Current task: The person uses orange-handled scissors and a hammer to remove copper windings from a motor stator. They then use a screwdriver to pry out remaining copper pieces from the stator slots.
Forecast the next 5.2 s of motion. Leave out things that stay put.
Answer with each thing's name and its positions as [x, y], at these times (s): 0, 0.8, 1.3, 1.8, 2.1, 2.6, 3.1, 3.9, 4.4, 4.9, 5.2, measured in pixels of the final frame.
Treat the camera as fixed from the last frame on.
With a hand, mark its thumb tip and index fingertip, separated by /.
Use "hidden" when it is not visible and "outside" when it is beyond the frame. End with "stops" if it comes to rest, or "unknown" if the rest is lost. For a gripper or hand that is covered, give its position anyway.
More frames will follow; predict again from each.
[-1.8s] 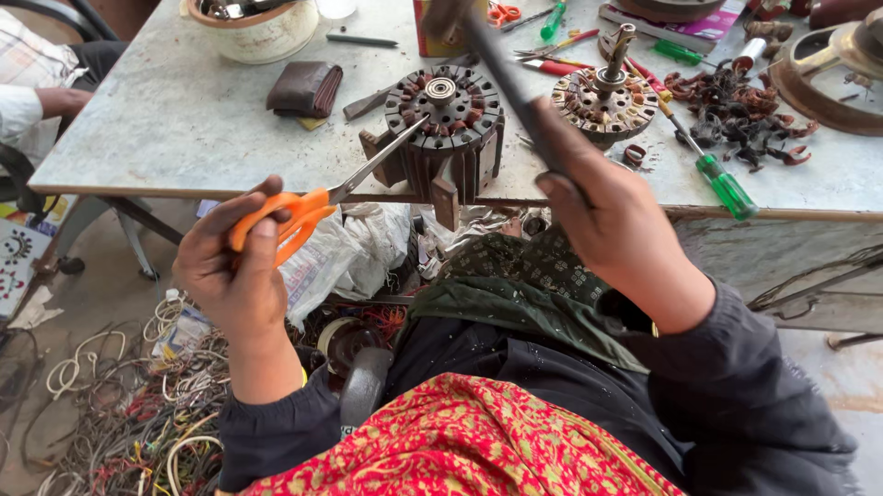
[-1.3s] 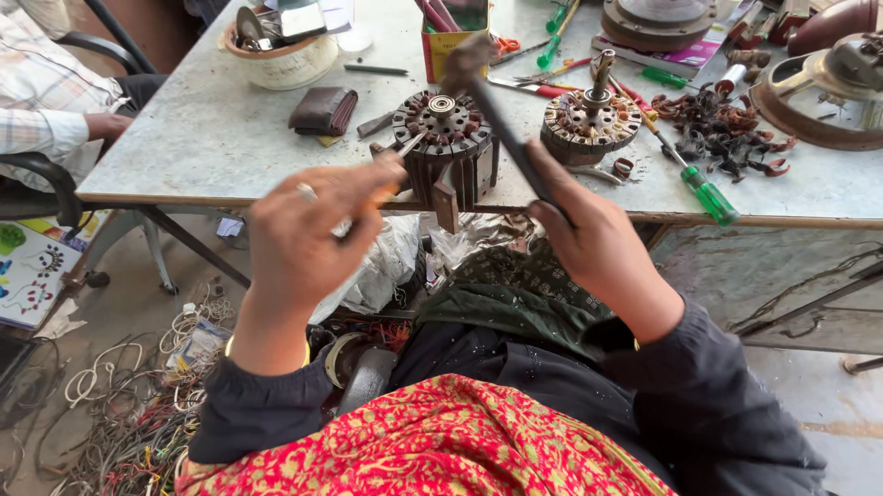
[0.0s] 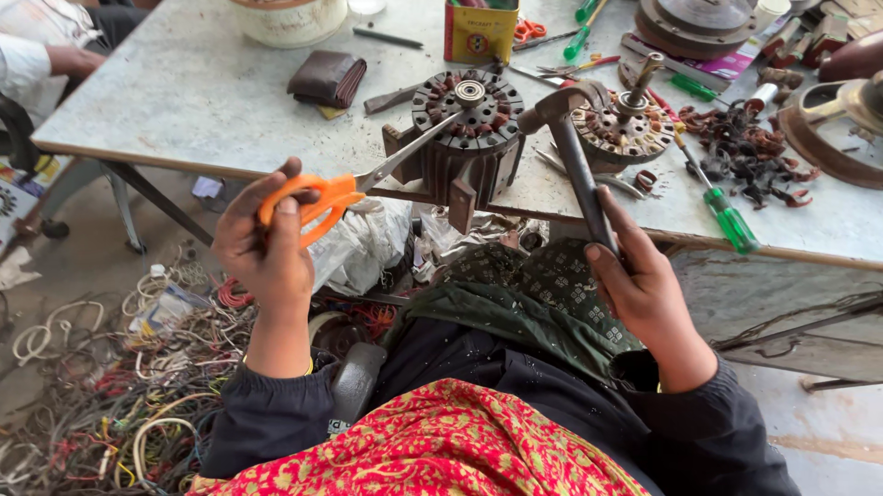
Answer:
large orange-handled scissors: [353, 186] [342, 187] [220, 191] [263, 163] [273, 146] [310, 130] stops
claw hammer: [575, 163] [540, 89] [582, 146] [551, 139] [525, 117] [513, 109] stops
large grey stator on finned motor housing: [464, 131] [464, 131] [464, 131] [464, 131] [464, 131] [464, 131] [463, 123] [435, 94] stops
long green-handled screwdriver with yellow-wrapped shaft: [694, 165] [694, 165] [694, 165] [694, 165] [694, 165] [694, 165] [686, 160] [715, 264] [729, 243] [752, 225] [751, 224]
silver long-nose pliers: [607, 179] [607, 179] [607, 179] [607, 179] [607, 179] [607, 179] [607, 179] [559, 169] [529, 154] [510, 137] [510, 137]
left hand: [285, 199]/[277, 175] [266, 214]/[261, 198] [133, 217]/[114, 206] [291, 199]/[294, 193] [316, 172]/[312, 169] [371, 187]/[344, 150] [468, 183]/[444, 122] [593, 244]/[606, 191] [553, 211]/[544, 192] [625, 176]/[573, 80] [605, 168]/[572, 72]
right hand: [590, 255]/[604, 195] [564, 203]/[575, 142] [598, 238]/[617, 192] [574, 226]/[575, 186] [540, 198]/[525, 158] [624, 198]/[637, 169] [711, 211]/[728, 178] [787, 329]/[773, 292] [778, 309]/[773, 277] [782, 299]/[791, 262] [785, 298]/[793, 258]

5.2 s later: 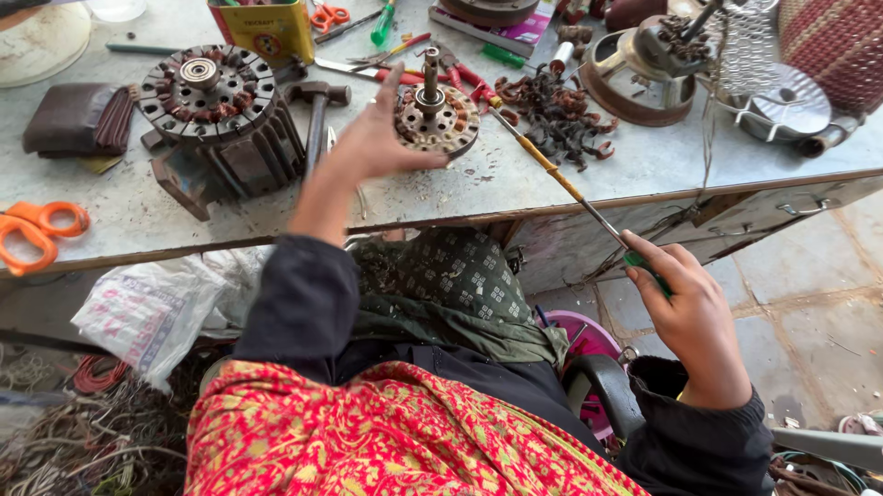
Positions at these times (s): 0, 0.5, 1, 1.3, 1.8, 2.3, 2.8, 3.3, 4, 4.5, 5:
long green-handled screwdriver with yellow-wrapped shaft: [586, 204] [560, 223] [558, 209] [562, 206] [513, 214] [514, 219] [519, 221] [497, 223] [579, 236] [565, 208] [572, 172]
left hand: [445, 163]/[385, 60] [454, 116]/[419, 52] [479, 108]/[445, 98] [471, 96]/[445, 97] [466, 87]/[447, 101] [474, 88]/[446, 102] [465, 80]/[438, 100] [463, 74]/[433, 104] [464, 83]/[440, 103] [451, 89]/[439, 104] [453, 86]/[433, 114]
right hand: [629, 271]/[629, 229] [618, 288]/[607, 248] [630, 278]/[616, 235] [628, 276]/[608, 226] [553, 286]/[547, 240] [544, 290]/[542, 250] [551, 298]/[550, 257] [530, 295]/[519, 267] [612, 316]/[612, 276] [622, 283]/[609, 230] [656, 236]/[630, 195]

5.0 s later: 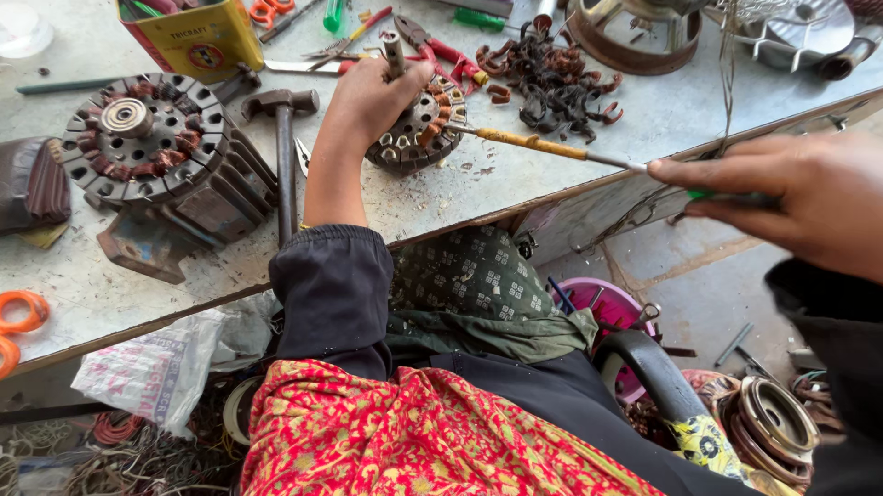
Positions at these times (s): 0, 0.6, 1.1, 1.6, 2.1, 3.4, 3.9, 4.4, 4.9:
long green-handled screwdriver with yellow-wrapped shaft: [582, 156] [527, 226] [568, 163] [616, 178] [590, 165] [528, 209] [514, 205] [523, 171] [537, 193]
left hand: [429, 68]/[408, 101] [427, 56]/[403, 88] [431, 60]/[412, 80] [430, 61]/[410, 87] [427, 71]/[421, 77] [448, 64]/[417, 105] [441, 57]/[419, 86] [445, 67]/[421, 69] [434, 75]/[408, 56]
right hand: [688, 220]/[652, 176] [557, 273]/[535, 260] [607, 235]/[604, 196] [692, 253]/[678, 203] [684, 229]/[659, 179] [572, 275]/[557, 245] [550, 279]/[538, 248] [552, 245]/[556, 209] [579, 268]/[577, 226]

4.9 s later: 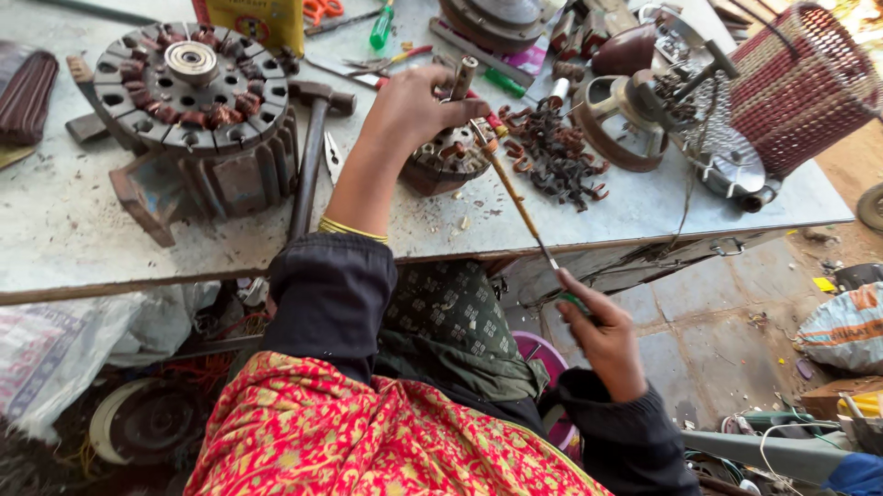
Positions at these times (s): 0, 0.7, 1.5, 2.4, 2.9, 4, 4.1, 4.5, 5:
small stator with upright shaft: [453, 143] [454, 146] [453, 123] [465, 130] [457, 115] [452, 114] [448, 113] [450, 109] [443, 117]
long green-handled screwdriver with yellow-wrapped shaft: [537, 237] [517, 232] [577, 241] [566, 244] [559, 256] [530, 234] [515, 236] [482, 236] [490, 241]
left hand: [487, 116]/[458, 93] [473, 96]/[450, 106] [484, 100]/[413, 69] [490, 114]/[456, 52] [486, 102]/[434, 66] [481, 82]/[441, 66] [479, 83]/[439, 68] [471, 67]/[437, 76] [461, 68]/[431, 105]
right hand: [560, 307]/[563, 272] [529, 292]/[532, 262] [620, 318]/[619, 279] [597, 320]/[601, 276] [603, 331]/[599, 286] [552, 314]/[557, 273] [532, 316]/[541, 277] [500, 311]/[492, 280] [501, 312]/[504, 281]

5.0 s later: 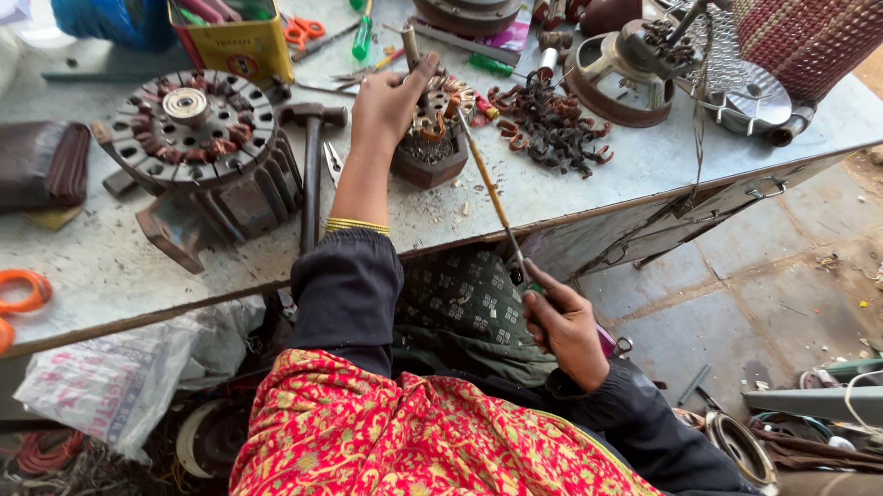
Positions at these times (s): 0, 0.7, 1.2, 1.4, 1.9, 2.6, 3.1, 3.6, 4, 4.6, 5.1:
small stator with upright shaft: [432, 113] [434, 112] [432, 117] [433, 118] [432, 121] [424, 130] [428, 120] [429, 133] [430, 131] [371, 74] [386, 85]
long green-handled screwdriver with yellow-wrapped shaft: [506, 227] [581, 190] [579, 159] [577, 159] [577, 148] [522, 226] [562, 203] [537, 231] [551, 228] [688, 204] [658, 218]
left hand: [435, 61]/[418, 104] [438, 75]/[420, 78] [435, 82]/[420, 92] [436, 83]/[422, 93] [438, 84]/[419, 95] [436, 92]/[420, 84] [436, 91]/[422, 85] [448, 85]/[425, 94] [443, 86]/[424, 95] [324, 29]/[372, 37] [342, 37]/[403, 32]
right hand: [531, 298]/[529, 265] [638, 258]/[625, 213] [670, 212]/[639, 172] [665, 209]/[635, 171] [669, 202]/[638, 164] [559, 290]/[555, 257] [624, 271]/[606, 226] [571, 295]/[567, 255] [600, 299]/[593, 257] [718, 302]/[733, 260] [702, 305]/[709, 255]

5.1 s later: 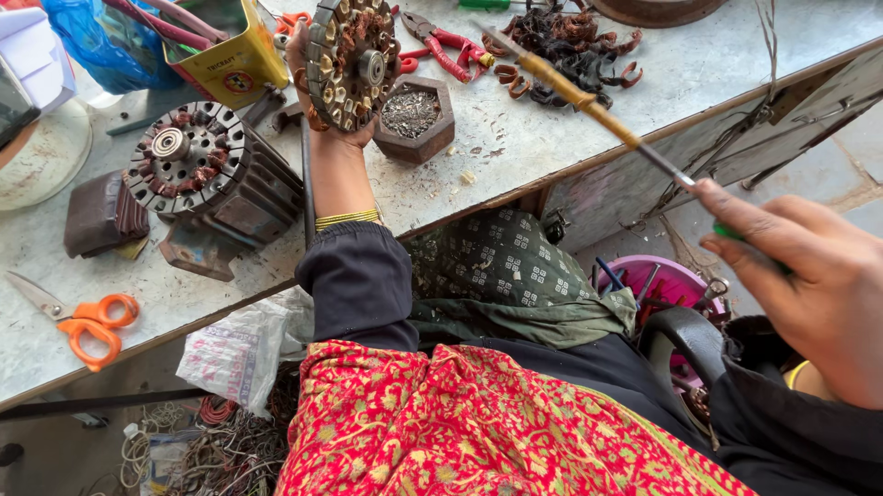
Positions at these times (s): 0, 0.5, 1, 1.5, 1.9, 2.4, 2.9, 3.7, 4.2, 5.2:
small stator with upright shaft: [350, 63] [338, 65] [366, 64] [418, 93] [417, 99] [414, 96] [416, 94] [412, 93] [406, 94] [415, 104]
long green-handled screwdriver with yellow-wrapped shaft: [637, 143] [594, 162] [592, 163] [570, 152] [562, 152] [567, 131] [569, 118] [559, 146] [542, 150] [558, 149]
left hand: [292, 29]/[354, 3] [321, 41]/[366, 25] [310, 33]/[356, 48] [395, 40]/[396, 58] [420, 54]/[408, 57] [421, 48]/[415, 67] [420, 51]/[416, 57] [410, 39]/[404, 76] [400, 48]/[398, 84] [414, 63]/[410, 58]
right hand: [707, 242]/[706, 179] [672, 245]/[658, 187] [666, 242]/[657, 186] [636, 222]/[621, 173] [630, 218]/[613, 170] [661, 189]/[632, 137] [676, 178]/[640, 120] [622, 218]/[605, 168] [581, 219]/[571, 187] [651, 220]/[627, 159]

